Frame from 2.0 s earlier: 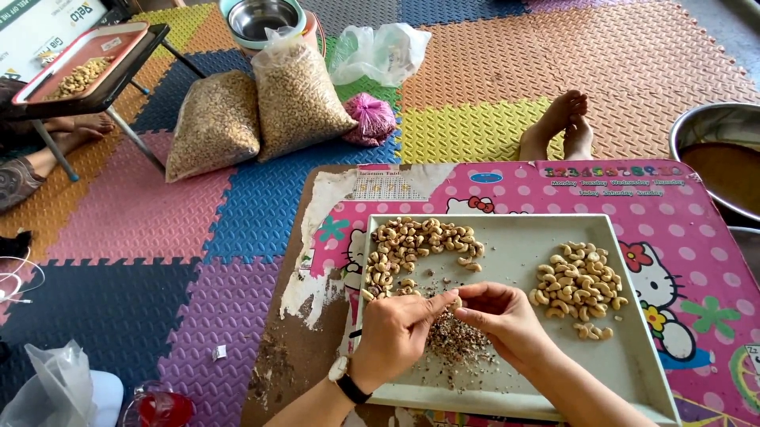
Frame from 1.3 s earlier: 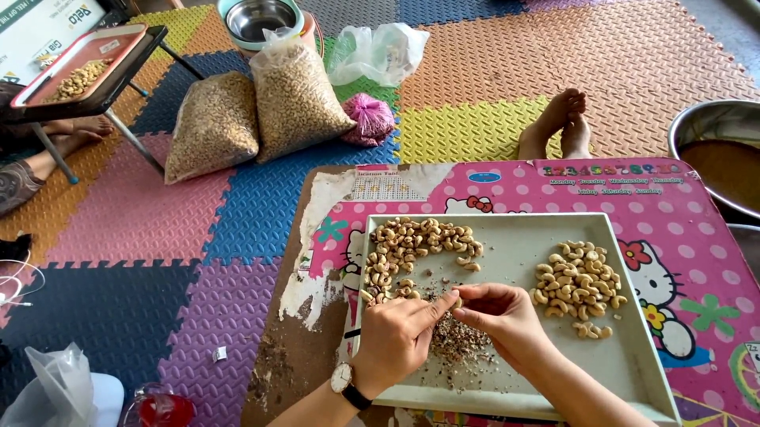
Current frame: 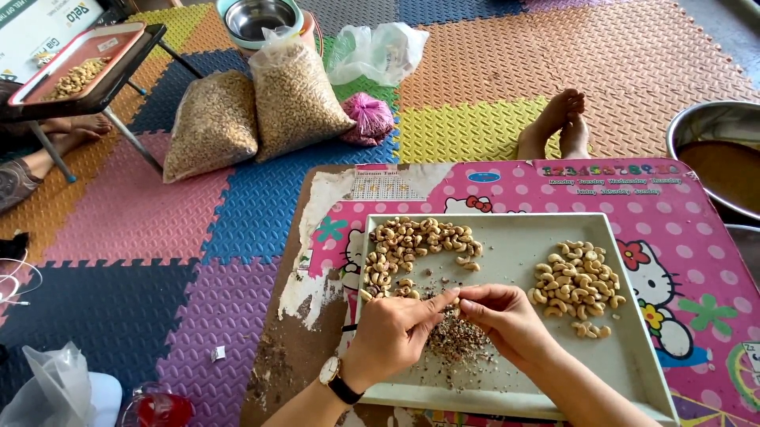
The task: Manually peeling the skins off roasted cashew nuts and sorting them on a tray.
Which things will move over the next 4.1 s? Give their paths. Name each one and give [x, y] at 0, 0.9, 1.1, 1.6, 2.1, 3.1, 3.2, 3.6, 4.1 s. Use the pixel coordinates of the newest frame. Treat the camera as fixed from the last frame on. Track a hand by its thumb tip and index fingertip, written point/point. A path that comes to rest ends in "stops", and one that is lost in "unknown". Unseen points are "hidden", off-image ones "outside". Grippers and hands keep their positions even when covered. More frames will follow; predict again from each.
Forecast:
left hand: [438, 316]/[456, 288] [429, 315]/[455, 288] [432, 316]/[456, 290] [428, 307]/[455, 288] [438, 309]/[448, 283] [427, 315]/[454, 283] [427, 308]/[452, 285] [439, 316]/[454, 282] [435, 311]/[438, 274]

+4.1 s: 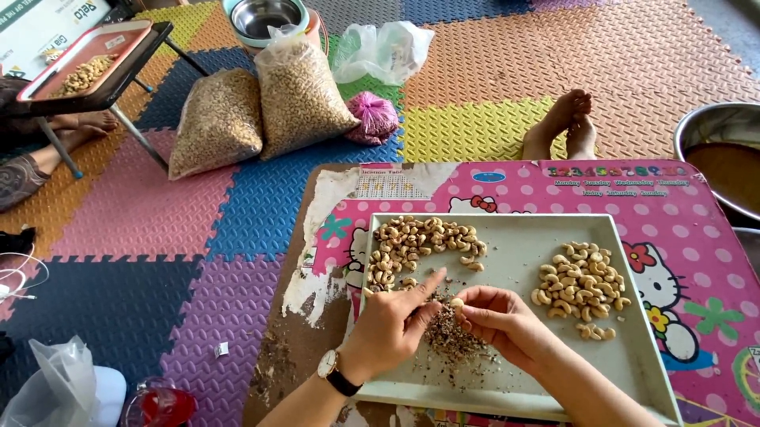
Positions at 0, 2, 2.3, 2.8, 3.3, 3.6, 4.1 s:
right hand: [463, 312]/[456, 303] [520, 280]/[513, 269] [491, 293]/[479, 278] [471, 310]/[458, 294] [475, 315]/[462, 298] stops

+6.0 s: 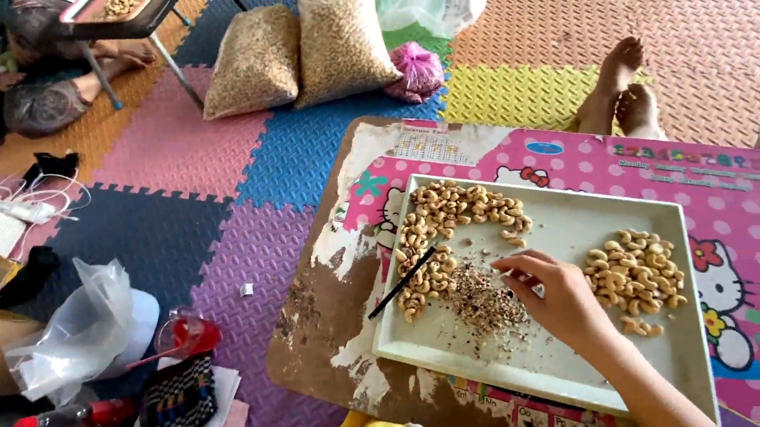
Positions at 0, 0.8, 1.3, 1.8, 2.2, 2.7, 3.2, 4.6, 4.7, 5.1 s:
thin black peeling knife: [403, 281] [403, 281] [419, 270] [434, 303] [406, 309] [476, 279] [385, 307] hidden hidden [383, 310]
cashew nut: hidden hidden hidden hidden [442, 225] [501, 278] [504, 282] stops
right hand: [506, 281]/[493, 268] [454, 216]/[441, 215] [446, 226]/[439, 232] [422, 218]/[416, 225] [446, 221]/[432, 213] [512, 286]/[495, 267] [512, 291]/[500, 278] [510, 290]/[494, 278] stops

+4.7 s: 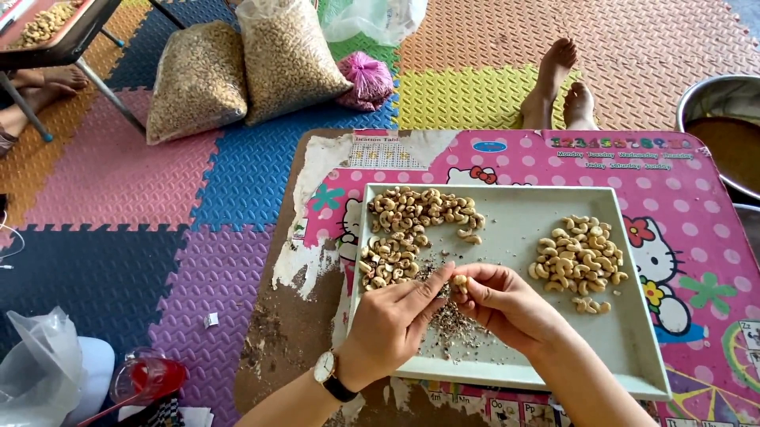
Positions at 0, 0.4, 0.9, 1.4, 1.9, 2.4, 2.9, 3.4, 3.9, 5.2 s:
thin black peeling knife: hidden [348, 323] [345, 323] [346, 316] [344, 321] [341, 303] hidden hidden hidden [382, 304]
left hand: [439, 302]/[448, 264] [433, 304]/[451, 269] [430, 301]/[454, 269] [428, 298]/[449, 272] [439, 300]/[454, 267] [424, 290]/[448, 271] [433, 295]/[449, 266] [417, 278]/[429, 246] [401, 265]/[417, 242] [165, 376]/[100, 421]
right hand: [469, 286]/[452, 276] [466, 289]/[452, 278] [468, 289]/[455, 277] [468, 287]/[452, 273] [465, 288]/[452, 275] [467, 286]/[450, 269] [463, 289]/[463, 272] [477, 277]/[474, 260] [532, 238]/[522, 223] [446, 276]/[432, 260]

